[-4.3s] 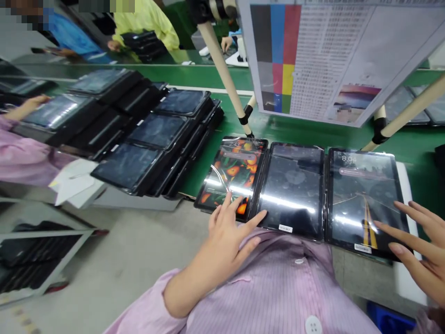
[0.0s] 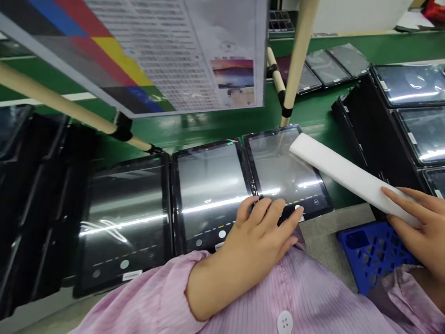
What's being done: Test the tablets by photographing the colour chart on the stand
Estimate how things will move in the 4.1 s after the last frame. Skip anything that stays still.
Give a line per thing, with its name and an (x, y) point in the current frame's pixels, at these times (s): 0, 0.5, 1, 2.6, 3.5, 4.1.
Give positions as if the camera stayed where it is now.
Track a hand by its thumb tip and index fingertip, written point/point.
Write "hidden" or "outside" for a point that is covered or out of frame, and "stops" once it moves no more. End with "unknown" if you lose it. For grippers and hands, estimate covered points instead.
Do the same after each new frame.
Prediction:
white foam strip: (355, 179) (359, 188) (330, 162) (319, 212) stops
black tablet: (125, 223) (125, 223) (125, 223) (107, 223) (158, 141) (143, 128)
left hand: (291, 231)/(298, 210) (265, 245)/(278, 229) (226, 256)/(236, 239) (0, 267)/(64, 230) (168, 251)/outside (193, 233)/outside
right hand: (391, 207)/(382, 190) (394, 218)/(381, 201) (332, 183)/(338, 171) (277, 175)/(273, 154) (198, 153)/(199, 148) (195, 163)/(177, 159)

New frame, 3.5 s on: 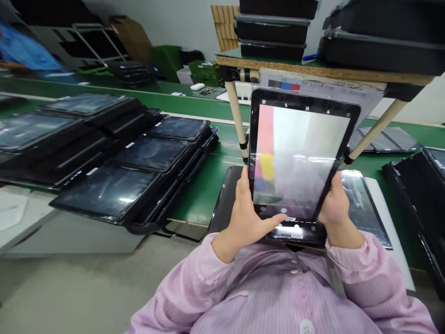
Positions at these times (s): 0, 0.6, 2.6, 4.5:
black tablet: (299, 158) (302, 151) (240, 221) (271, 235)
left hand: (285, 215)/(243, 165) (289, 214)/(244, 170) (287, 203)/(281, 232) unknown
right hand: (335, 168)/(311, 166) (341, 170)/(311, 168) (283, 141)/(285, 145) (306, 146)/(320, 156)

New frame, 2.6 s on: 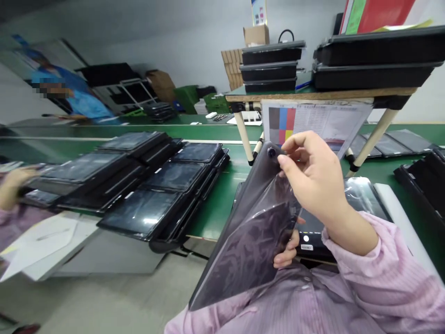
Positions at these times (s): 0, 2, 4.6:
black tablet: (250, 232) (283, 240) (276, 178)
right hand: (280, 159)/(281, 162) (295, 163)/(311, 168) (316, 158)/(287, 168)

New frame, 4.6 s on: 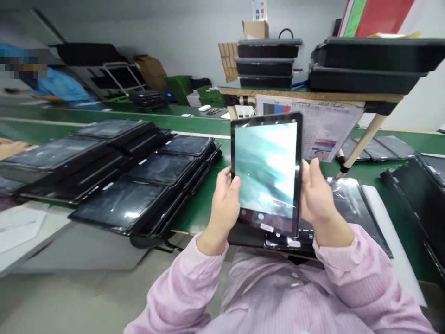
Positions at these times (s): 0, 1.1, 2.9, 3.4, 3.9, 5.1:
black tablet: (266, 174) (282, 167) (226, 211) stops
black tablet: (296, 239) (296, 239) (294, 210) (295, 184) (294, 163) (285, 200)
left hand: (238, 179)/(234, 164) (252, 207)/(231, 171) (264, 239)/(281, 258) (249, 231)/(257, 212) (279, 227)/(240, 191) (253, 218)/(248, 199)
right hand: (306, 156)/(278, 166) (321, 169)/(293, 164) unknown

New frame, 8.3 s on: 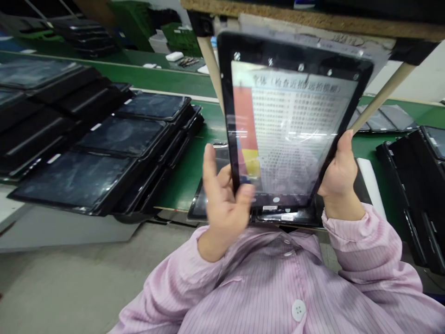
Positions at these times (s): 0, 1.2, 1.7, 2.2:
black tablet: (289, 125) (343, 193) (349, 199) (349, 199)
left hand: (253, 180)/(217, 144) (338, 201)/(323, 171) (276, 187)/(280, 177) (219, 181)/(223, 175)
right hand: (347, 125)/(310, 124) (380, 166)/(367, 153) (379, 188)/(363, 166) unknown

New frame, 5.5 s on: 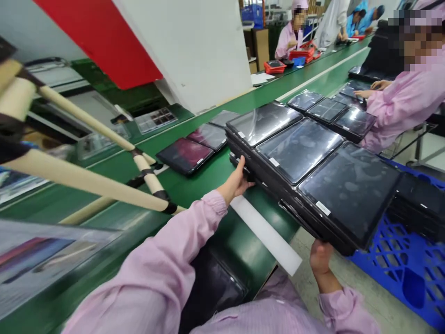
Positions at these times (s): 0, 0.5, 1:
stack of black trays with tablets: (306, 169) (322, 137) (329, 124)
left hand: (245, 154)/(252, 159) (272, 130)/(274, 132) (292, 154)/(290, 155)
right hand: (326, 230)/(325, 220) (335, 182)/(339, 180) (342, 168)/(352, 167)

